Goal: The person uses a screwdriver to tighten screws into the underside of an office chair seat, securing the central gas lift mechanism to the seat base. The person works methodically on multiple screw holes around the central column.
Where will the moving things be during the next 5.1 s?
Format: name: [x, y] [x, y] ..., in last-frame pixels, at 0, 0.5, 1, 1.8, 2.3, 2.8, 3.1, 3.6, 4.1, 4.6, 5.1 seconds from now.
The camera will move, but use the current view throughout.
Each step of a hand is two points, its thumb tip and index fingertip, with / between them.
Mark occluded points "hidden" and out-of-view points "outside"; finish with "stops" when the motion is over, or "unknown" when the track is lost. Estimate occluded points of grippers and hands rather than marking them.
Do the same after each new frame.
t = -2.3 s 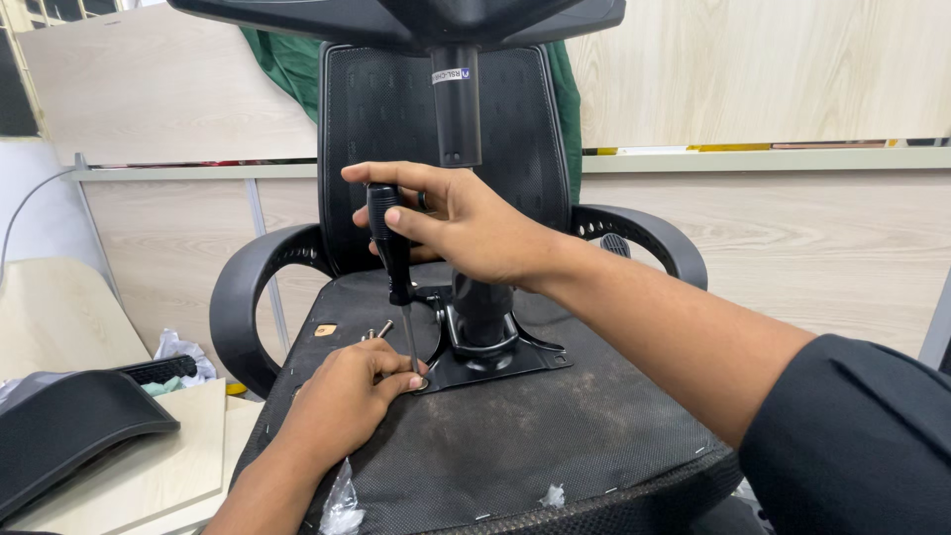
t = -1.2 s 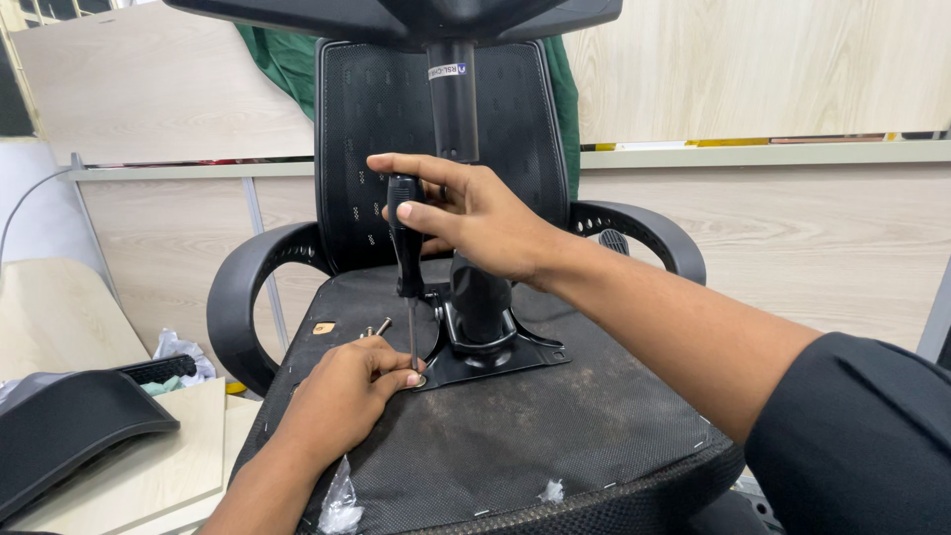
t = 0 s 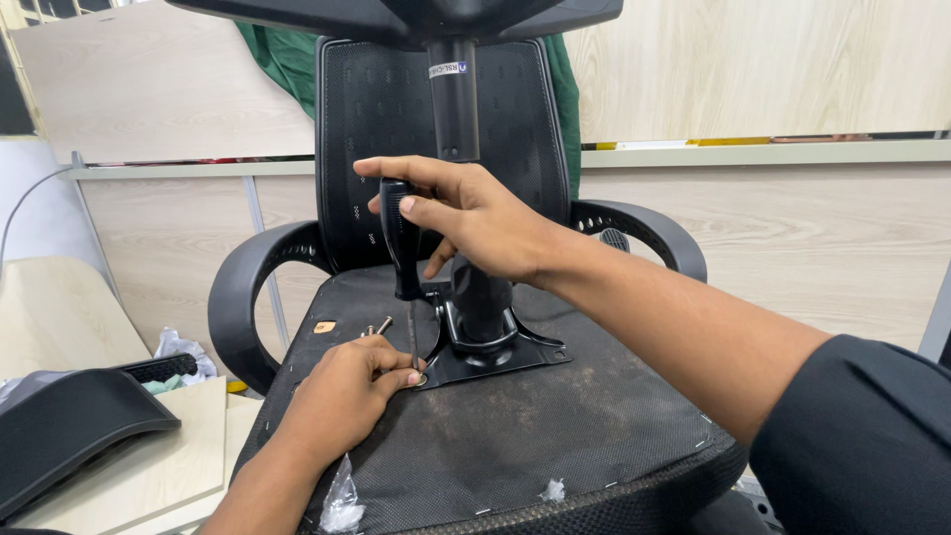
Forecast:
right hand: [401, 203]/[361, 161] [385, 217]/[361, 178] [393, 204]/[367, 171] [394, 210]/[374, 167] [387, 214]/[362, 174] [379, 218]/[350, 172] [394, 209]/[364, 159] [403, 201]/[369, 160] [408, 200]/[382, 152] [410, 206]/[377, 155] [394, 204]/[363, 158]

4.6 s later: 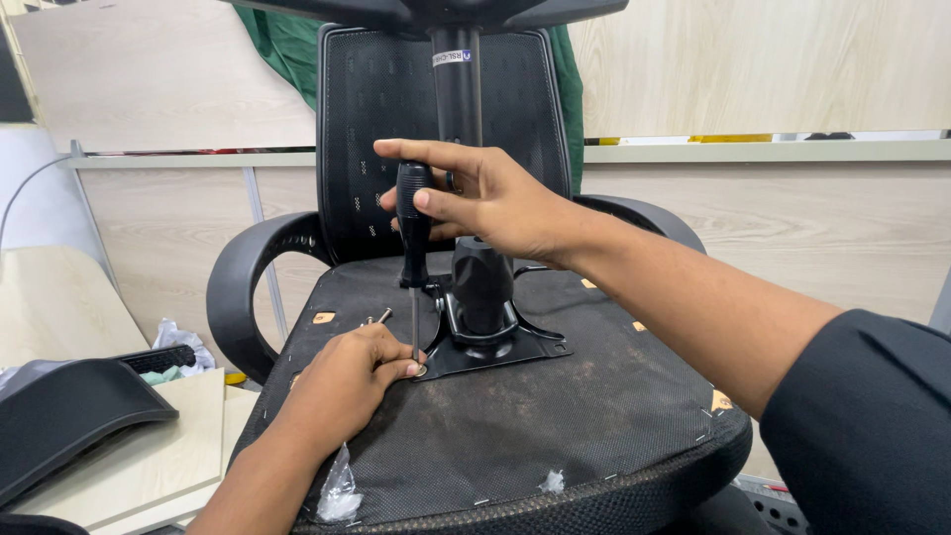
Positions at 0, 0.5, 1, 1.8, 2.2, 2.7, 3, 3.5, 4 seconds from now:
right hand: [412, 198]/[380, 145] [397, 194]/[365, 148] [398, 197]/[365, 147] [389, 216]/[361, 161] [400, 202]/[369, 152] [401, 205]/[371, 147] [409, 196]/[388, 158] [404, 194]/[383, 172] [390, 202]/[370, 169]

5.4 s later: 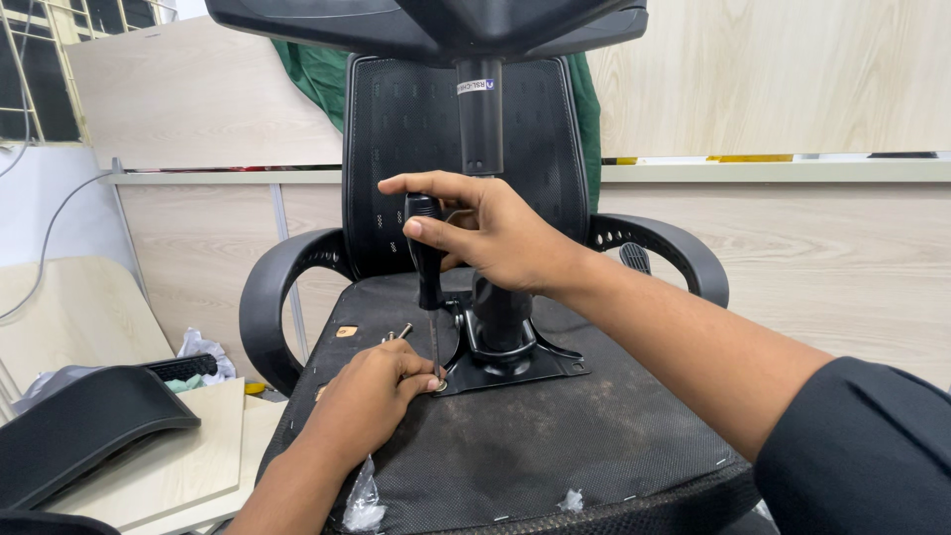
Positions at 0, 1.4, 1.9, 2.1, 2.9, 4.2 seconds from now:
right hand: [408, 231]/[382, 190] [413, 222]/[382, 175] [422, 219]/[386, 174] [416, 229]/[395, 190] [434, 220]/[402, 177] [417, 220]/[383, 187]

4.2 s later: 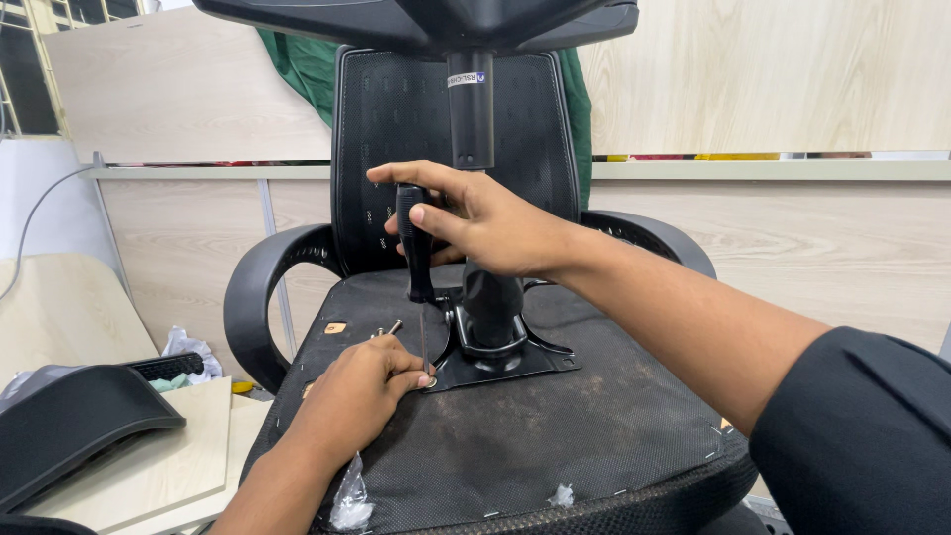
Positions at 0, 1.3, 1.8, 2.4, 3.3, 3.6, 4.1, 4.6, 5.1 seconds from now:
black-handled screwdriver: [419, 278] [424, 279] [422, 280] [413, 280] [483, 242] [526, 281] [584, 355] [628, 365] [641, 373]
right hand: [408, 214]/[374, 180] [403, 222]/[377, 177] [402, 218]/[377, 182] [399, 226]/[355, 171] [487, 184]/[508, 137] [527, 216]/[543, 184] [533, 293]/[537, 279] [538, 339]/[553, 336] [553, 352]/[554, 336]

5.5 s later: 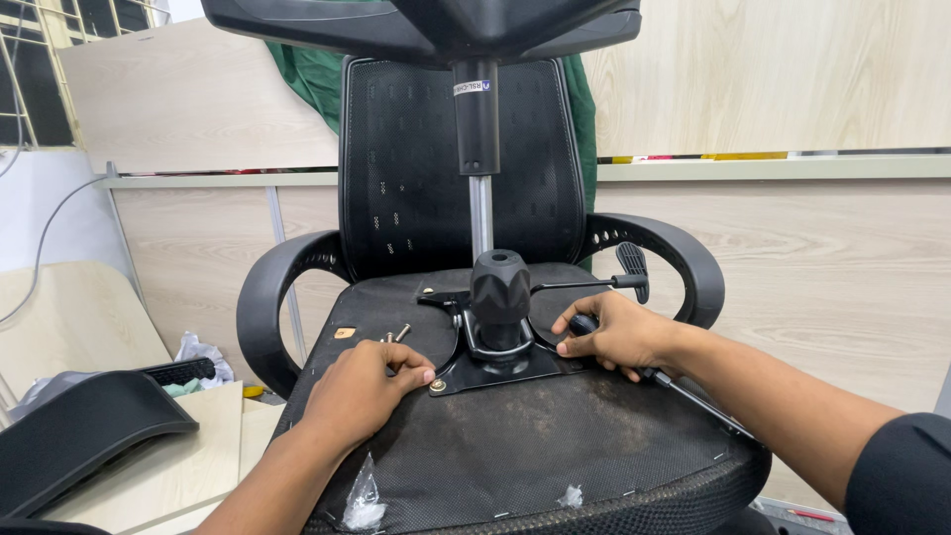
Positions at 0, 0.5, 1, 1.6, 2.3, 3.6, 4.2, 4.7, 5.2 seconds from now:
brass-colored screw: hidden hidden hidden hidden hidden [386, 344] [400, 333] [453, 359] [517, 382]
left hand: [431, 374]/[428, 377] [428, 370]/[427, 377] [426, 369]/[425, 377] [419, 374]/[415, 375] [373, 340]/[367, 336] [398, 351]/[382, 358] [391, 329]/[383, 337] [445, 341]/[430, 362] [519, 361]/[507, 368]
right hand: [561, 352]/[561, 339] [556, 348]/[558, 336] [558, 346]/[566, 338] [576, 351]/[574, 336] [567, 344]/[566, 339] [558, 356]/[556, 345] [557, 340]/[559, 344] [570, 328]/[565, 339] [571, 329]/[572, 345]

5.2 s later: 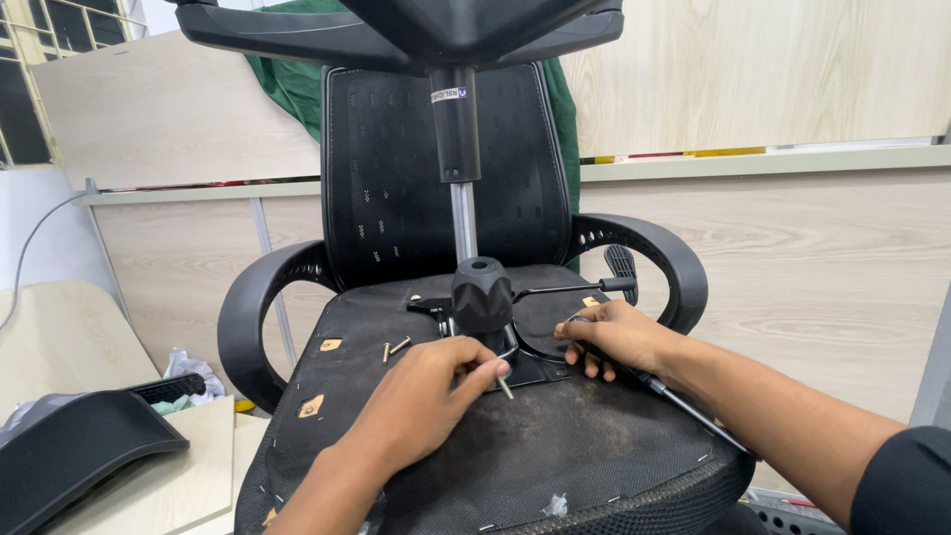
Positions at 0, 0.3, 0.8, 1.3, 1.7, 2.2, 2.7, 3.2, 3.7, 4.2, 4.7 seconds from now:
brass-colored screw: [504, 386] [555, 383] [561, 358] [561, 368] [558, 367] [562, 359] [564, 359] [560, 358] stops
left hand: [505, 366]/[494, 373] [558, 372]/[544, 382] [565, 341]/[556, 360] [567, 352]/[545, 353] [561, 349]/[546, 352] [570, 361]/[569, 355] [567, 369]/[567, 355] [564, 362]/[558, 361] [555, 359]/[563, 359] [563, 361]/[564, 353] [559, 359]/[565, 351]
right hand: [559, 329]/[561, 345] [559, 328]/[561, 345] [565, 326]/[561, 344] [561, 325]/[559, 342] [561, 326]/[558, 345] [562, 325]/[559, 344] [566, 318]/[579, 349] [580, 331]/[567, 309] [580, 325]/[563, 312] [578, 335]/[561, 320] [587, 320]/[571, 303]

